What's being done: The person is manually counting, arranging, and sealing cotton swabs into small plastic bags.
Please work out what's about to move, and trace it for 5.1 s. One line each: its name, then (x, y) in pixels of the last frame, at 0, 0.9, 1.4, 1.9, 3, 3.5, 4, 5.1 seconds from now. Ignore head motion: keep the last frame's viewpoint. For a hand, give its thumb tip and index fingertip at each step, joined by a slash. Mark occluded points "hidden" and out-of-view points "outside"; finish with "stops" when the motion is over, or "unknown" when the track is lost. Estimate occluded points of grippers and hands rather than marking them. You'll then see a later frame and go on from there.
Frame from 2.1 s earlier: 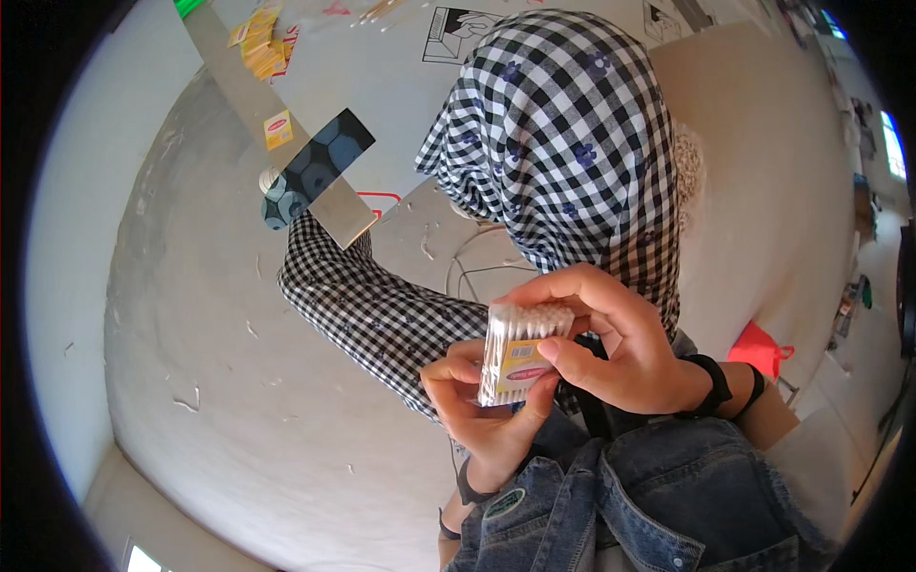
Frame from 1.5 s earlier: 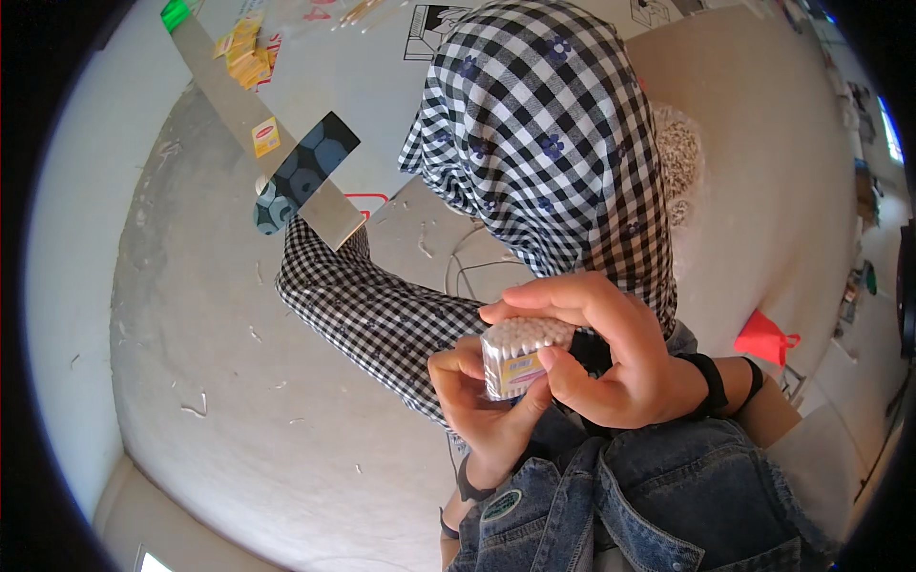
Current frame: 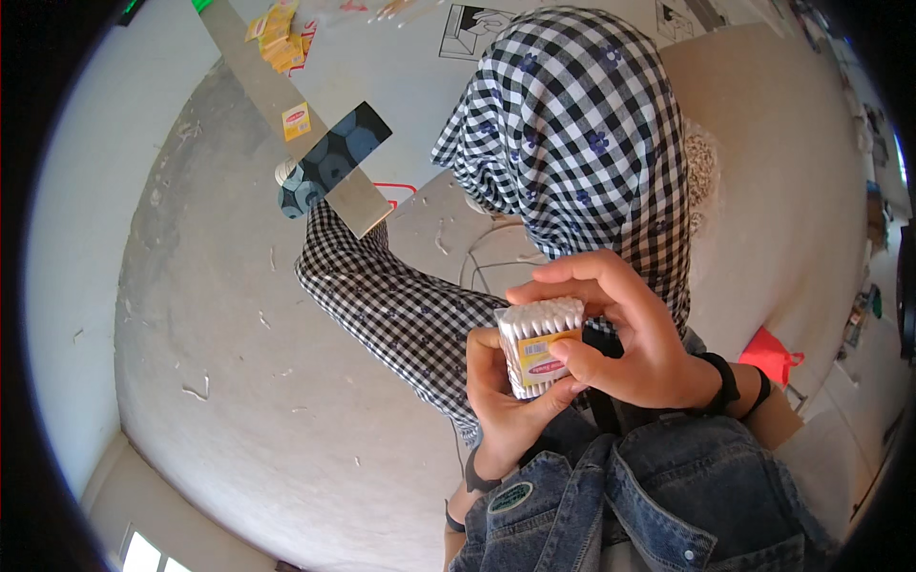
filled pack of cotton swabs: (540, 346) (659, 96) hidden hidden hidden hidden hidden hidden
small clear plastic bag: hidden hidden hidden hidden outside (533, 355) (427, 338) (431, 338)
left hand: (577, 373)/(514, 337) (641, 215)/(629, 272) (376, 242)/(420, 263) (304, 13)/(291, 12) (281, 13)/(279, 12) (443, 358)/(429, 352) (467, 364)/(466, 354) (413, 337)/(427, 339)
right hand: (554, 349)/(541, 272) (684, 98)/(652, 67) outside (541, 37)/(548, 12) (537, 36)/(543, 16) (627, 392)/(549, 221) (479, 383)/(450, 352) (462, 375)/(461, 349)

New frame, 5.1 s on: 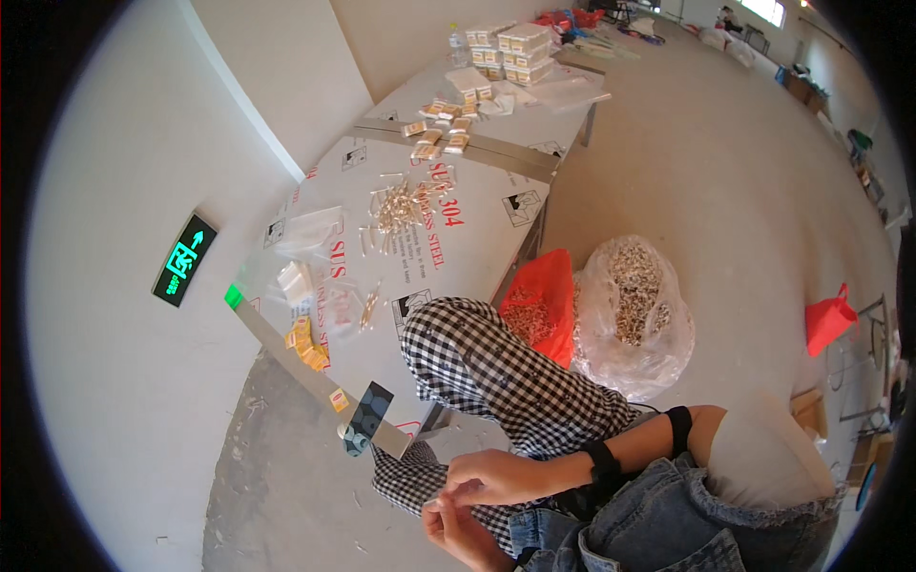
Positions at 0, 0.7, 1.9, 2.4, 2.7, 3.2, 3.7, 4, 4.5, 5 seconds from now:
small clear plastic bag: (438, 495) (434, 488) (458, 512) (384, 473) (358, 464) (357, 456) hidden hidden hidden (353, 444)
left hand: (433, 500)/(443, 500) (448, 496)/(455, 496) (481, 512)/(460, 484) (395, 481)/(378, 479) (366, 483)/(342, 476) (364, 462)/(349, 456) (366, 448)/(340, 428) (370, 453)/(329, 421) (375, 443)/(344, 413) (398, 375)/(392, 349)
right hand: (452, 505)/(451, 494) (463, 490)/(456, 482) (477, 516)/(469, 514) (466, 481)/(443, 472) (501, 387)/(488, 377) (509, 359)/(497, 355) (487, 388)/(472, 371) (482, 385)/(470, 370) (491, 380)/(477, 363) (454, 279)/(435, 257)

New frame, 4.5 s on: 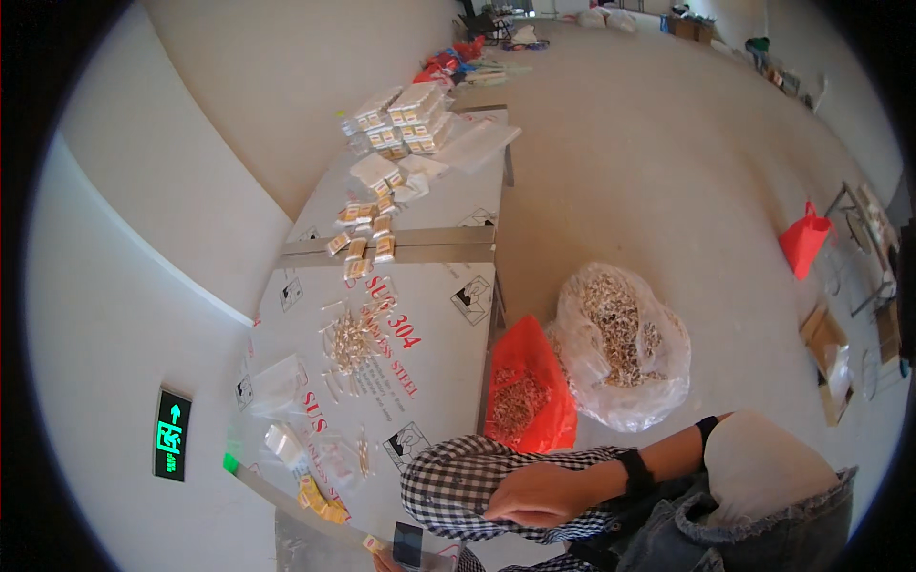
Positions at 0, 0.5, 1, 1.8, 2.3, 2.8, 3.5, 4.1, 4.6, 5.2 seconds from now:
small bunch of cotton swabs: (364, 455) (364, 455) (370, 464) (397, 458) (405, 461) (404, 466) (412, 466) (402, 475) stops
few wooden cotton swabs: hidden hidden (330, 385) (344, 378) (384, 442) (377, 451) (390, 453) (403, 465) stops
wooden cotton swab: hidden hidden hidden hidden hidden hidden hidden (381, 444) (395, 452) (394, 458)
left hand: (422, 561)/(382, 546) (417, 507)/(401, 487) (391, 488)/(374, 478) (408, 477)/(399, 471) (414, 479)/(406, 474) (416, 482)/(394, 472) (440, 469)/(392, 470) (388, 511)/(368, 505) (388, 506)/(370, 503) (437, 499)/(422, 489)
right hand: (506, 514)/(487, 510) (433, 406)/(406, 392) (393, 449)/(378, 453) (354, 366)/(341, 375) (399, 439)/(392, 438) (392, 420)/(378, 423) (399, 437)/(393, 437) (383, 430)/(378, 429) (397, 440)/(391, 439) (416, 437)/(404, 433)

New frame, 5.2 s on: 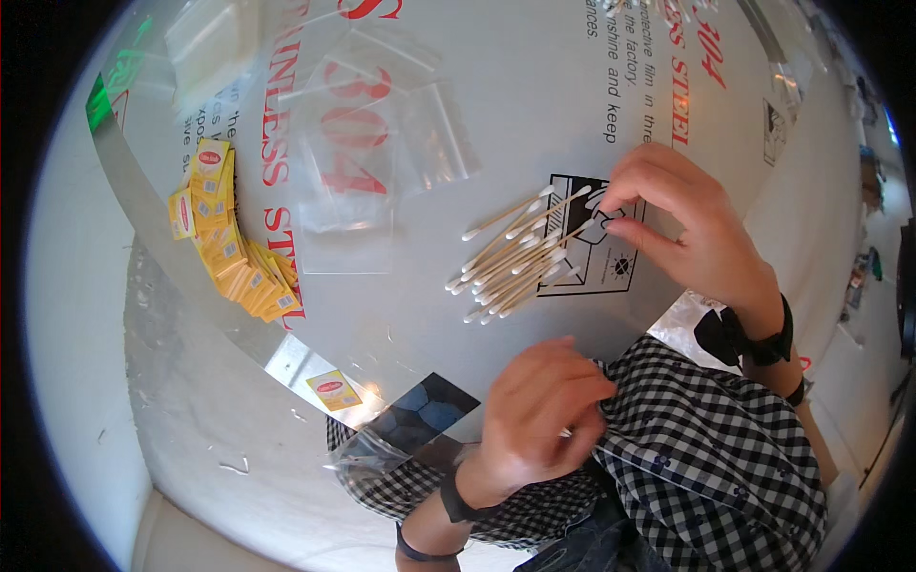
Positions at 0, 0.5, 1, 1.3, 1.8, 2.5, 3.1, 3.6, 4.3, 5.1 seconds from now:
wooden cotton swab: (507, 213) (507, 213) (519, 203) (504, 192) stops
left hand: (584, 397)/(593, 379) (597, 393)/(610, 374) (583, 380)/(607, 372) (578, 380)/(602, 372) (588, 378)/(603, 365) (559, 346)/(573, 340) (563, 345)/(576, 335) stops
right hand: (619, 223)/(619, 203) (598, 225)/(597, 219) (592, 182)/(580, 172) (581, 161)/(565, 150) (571, 153)/(558, 139) (637, 24)/outside outside outside outside outside

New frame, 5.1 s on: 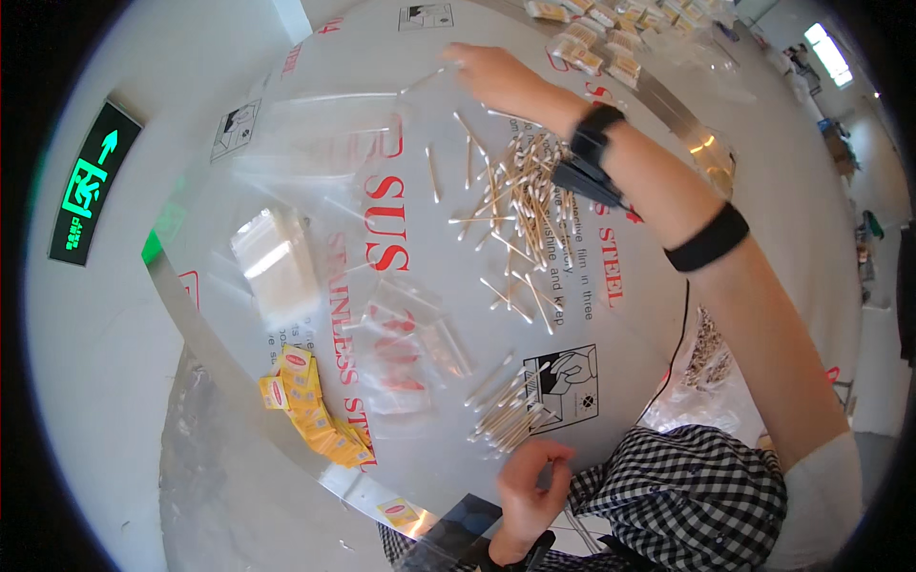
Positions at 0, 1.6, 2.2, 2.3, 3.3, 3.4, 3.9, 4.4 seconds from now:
wooden cotton swab: hidden hidden hidden hidden (455, 234) (497, 262) (661, 363) (684, 392)
left hand: (558, 461)/(564, 453) (531, 428)/(526, 415) (558, 434)/(558, 425) (559, 436)/(560, 427) (463, 261)/(451, 258) (488, 280)/(479, 279) (651, 401)/(651, 381) (663, 429)/(669, 407)
right hand: (462, 72)/(448, 72) (703, 377)/(700, 350) (533, 268)/(506, 256) (531, 274)/(502, 262) (587, 348)/(564, 329) (596, 346)/(578, 325) (658, 366)/(651, 371) (685, 387)/(681, 390)

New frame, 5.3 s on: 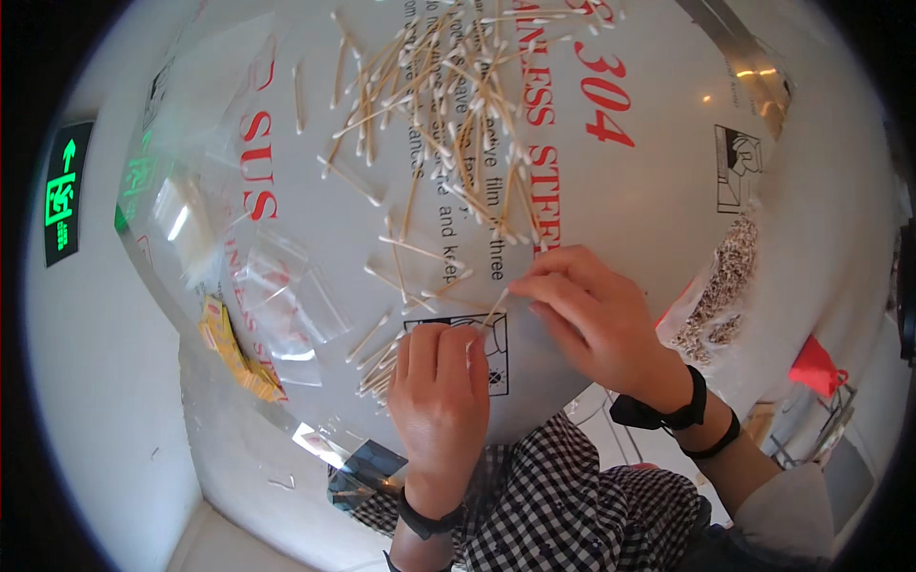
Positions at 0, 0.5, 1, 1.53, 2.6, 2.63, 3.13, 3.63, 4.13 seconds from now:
loose pile of cotton swabs: (437, 107) (437, 107) (437, 107) (439, 102) (451, 156) (452, 155) (445, 147) stops
left hand: (476, 348)/(470, 337) (467, 310)/(466, 302) (456, 321)/(457, 289) (527, 251)/(470, 166) (451, 313)/(439, 314) (448, 314)/(438, 315) (465, 348)/(461, 348) (464, 359)/(456, 354) (518, 396)/(502, 404)
right hand: (553, 306)/(528, 285) (549, 244)/(529, 216) (562, 270)/(546, 248) (554, 123)/(495, 87) (581, 270)/(546, 246) (581, 270)/(549, 246) (568, 376)/(534, 369) (498, 338)/(474, 312) (620, 60)/(615, 8)

